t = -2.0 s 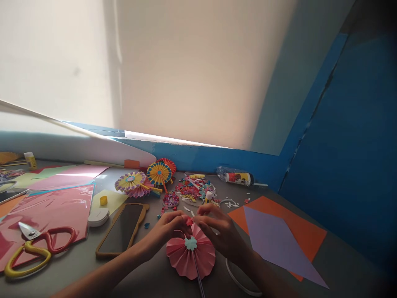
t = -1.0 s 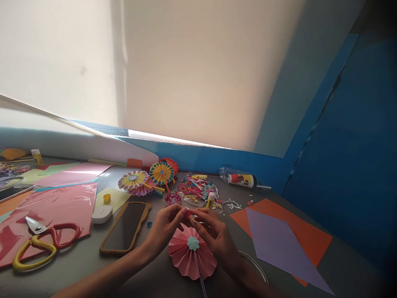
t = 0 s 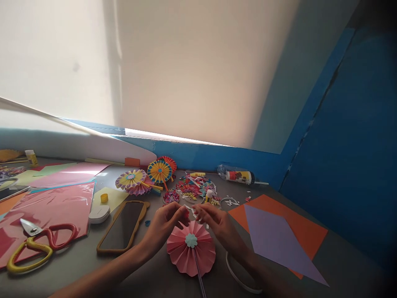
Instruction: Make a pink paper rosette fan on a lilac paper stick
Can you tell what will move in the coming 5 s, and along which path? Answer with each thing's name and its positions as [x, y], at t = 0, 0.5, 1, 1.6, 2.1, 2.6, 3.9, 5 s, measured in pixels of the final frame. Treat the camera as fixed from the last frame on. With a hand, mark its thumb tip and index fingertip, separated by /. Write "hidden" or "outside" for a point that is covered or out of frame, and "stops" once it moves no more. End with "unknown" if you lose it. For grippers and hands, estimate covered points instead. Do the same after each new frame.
small red paper flower: [187, 215] [188, 216] [189, 211] [192, 225] [191, 240] [191, 241] hidden hidden
left hand: [186, 207]/[188, 217] [187, 209]/[186, 220] [187, 208]/[188, 216] [194, 241]/[190, 228] [194, 258]/[190, 232] [195, 258]/[191, 235] stops
right hand: [200, 210]/[192, 207] [193, 222]/[186, 216] [204, 221]/[191, 215] [192, 221]/[195, 228] [189, 230]/[193, 236] [188, 233]/[191, 235] [202, 246]/[185, 241] [202, 236]/[187, 232]

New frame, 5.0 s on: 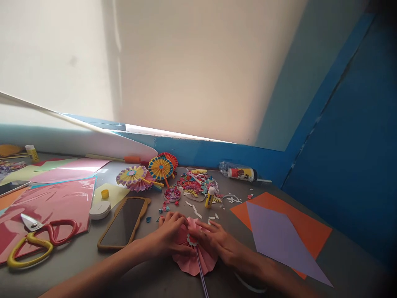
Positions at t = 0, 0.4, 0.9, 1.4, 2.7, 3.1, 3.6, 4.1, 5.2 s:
pink paper rosette fan with lilac stick: [194, 248] [196, 249] [198, 235] [191, 212] [188, 209] [193, 201] [190, 226] [194, 235] [190, 233]
small red paper flower: hidden [195, 241] [197, 230] hidden hidden [193, 199] [189, 221] [194, 232] [190, 228]
left hand: [196, 257]/[191, 232] [197, 251]/[190, 216] [198, 228]/[192, 205] [190, 211]/[190, 198] [188, 209]/[190, 199] [185, 203]/[186, 194] [167, 185]/[170, 186] [169, 197]/[172, 201] [185, 197]/[185, 203]
right hand: [204, 234]/[189, 230] [195, 219]/[196, 218] [202, 202]/[205, 194] [195, 206]/[203, 191] [194, 196]/[199, 186] [202, 188]/[202, 191] [207, 215]/[209, 206] [198, 276]/[179, 274] [191, 199]/[183, 198]

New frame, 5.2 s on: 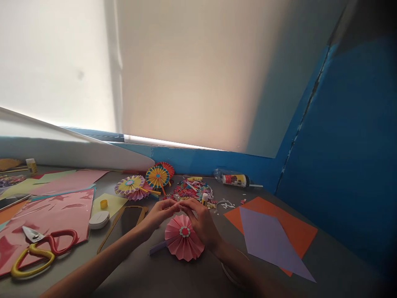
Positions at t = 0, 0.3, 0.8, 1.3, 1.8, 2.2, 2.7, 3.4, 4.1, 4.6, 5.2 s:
tiny purple paper decoration: [179, 203] [182, 206] [179, 209] [180, 210] [180, 210] [181, 211] [181, 210] [182, 212] stops
left hand: [180, 204]/[180, 210] [182, 208]/[182, 213] [179, 209]/[181, 214] [180, 210]/[183, 215] [180, 210]/[183, 216] [179, 211]/[184, 215] [179, 210]/[184, 214] [181, 212]/[185, 220] [180, 213]/[185, 215] [182, 213]/[183, 219] [179, 212]/[182, 217]
right hand: [185, 206]/[178, 205] [184, 207]/[179, 208] [185, 212]/[178, 210] [186, 213]/[178, 209] [185, 214]/[178, 209] [184, 215]/[177, 211] [185, 213]/[178, 211] [182, 217]/[180, 211] [185, 212]/[180, 209] [185, 217]/[183, 201] [186, 221]/[179, 208]

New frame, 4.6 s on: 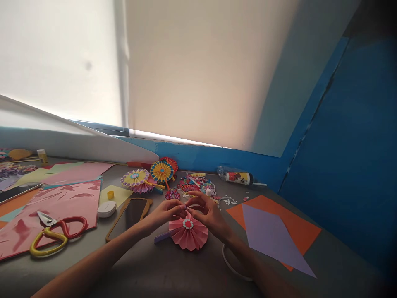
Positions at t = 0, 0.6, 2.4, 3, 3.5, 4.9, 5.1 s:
yellow and white glue stick: [208, 194] [208, 194] [208, 194] [205, 193] [200, 200] stops
tiny purple paper decoration: [185, 206] [186, 206] [184, 206] [187, 207] [191, 213] stops
left hand: [186, 205]/[187, 211] [184, 204]/[186, 209] [186, 203]/[184, 208] [187, 206]/[187, 211] [192, 212]/[192, 217] [193, 212]/[192, 218] [194, 215]/[194, 221]
right hand: [190, 209]/[188, 194] [190, 213]/[184, 200] [213, 216]/[207, 208] [203, 194]/[199, 190] [201, 190]/[203, 204] [202, 192]/[202, 204] [203, 190]/[200, 198]

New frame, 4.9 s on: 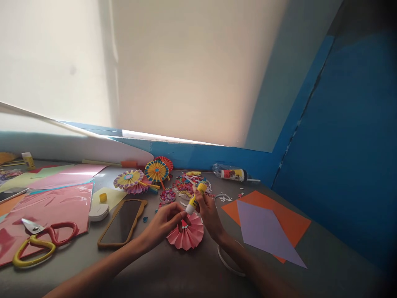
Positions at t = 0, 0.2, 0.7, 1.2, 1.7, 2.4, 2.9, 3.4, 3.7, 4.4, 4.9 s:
yellow and white glue stick: [196, 199] [196, 198] [194, 199] [192, 200] [193, 199] [197, 197] [195, 202] [197, 204] [204, 200] [199, 205] [209, 192]
tiny purple paper decoration: [186, 214] [187, 213] [182, 206] [182, 207] [182, 207] [180, 207] [181, 208] [182, 210] [185, 210] [183, 210] [184, 214]
left hand: [187, 212]/[186, 217] [188, 215]/[188, 220] [173, 210]/[181, 208] [173, 211]/[181, 209] [180, 210]/[181, 210] [181, 205]/[180, 211] [184, 209]/[185, 212] [185, 211]/[186, 215] [186, 211]/[186, 216] stops
right hand: [196, 191]/[196, 203] [196, 189]/[194, 197] [192, 199]/[189, 195] [188, 206]/[188, 197] [189, 205]/[188, 195] [195, 198]/[191, 195] [190, 205]/[192, 208] [191, 208]/[190, 207] [200, 201]/[198, 203] [193, 207]/[191, 208] [206, 195]/[201, 194]

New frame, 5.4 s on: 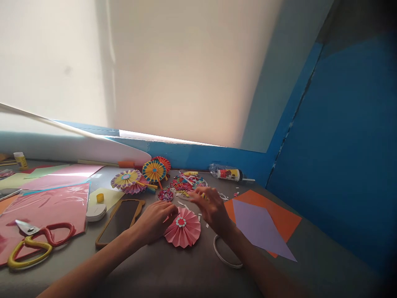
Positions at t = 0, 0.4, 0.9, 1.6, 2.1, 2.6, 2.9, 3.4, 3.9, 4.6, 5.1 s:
pink paper rosette fan with lilac stick: [182, 226] [182, 226] [182, 226] [184, 217] [185, 217] [186, 217] [185, 217] [184, 214] [182, 218] [176, 243] [194, 257]
small red paper flower: [181, 222] [181, 222] [181, 222] hidden hidden hidden hidden hidden hidden [178, 240] [194, 257]
left hand: [176, 214]/[175, 218] [171, 213]/[172, 219] [167, 235]/[168, 222] [170, 205]/[170, 203] [175, 212]/[174, 209] [175, 211]/[175, 205] [174, 208]/[172, 200] [174, 203]/[171, 197] [172, 201]/[169, 193] [176, 214]/[176, 197] [179, 206]/[184, 213]
right hand: [196, 199]/[189, 193] [185, 213]/[176, 213] [188, 212]/[179, 214] [186, 209]/[178, 208] [183, 216]/[175, 211] [183, 214]/[175, 209] [184, 214]/[175, 208] [184, 216]/[175, 204] [184, 216]/[174, 204] [192, 202]/[185, 195] [186, 203]/[185, 210]

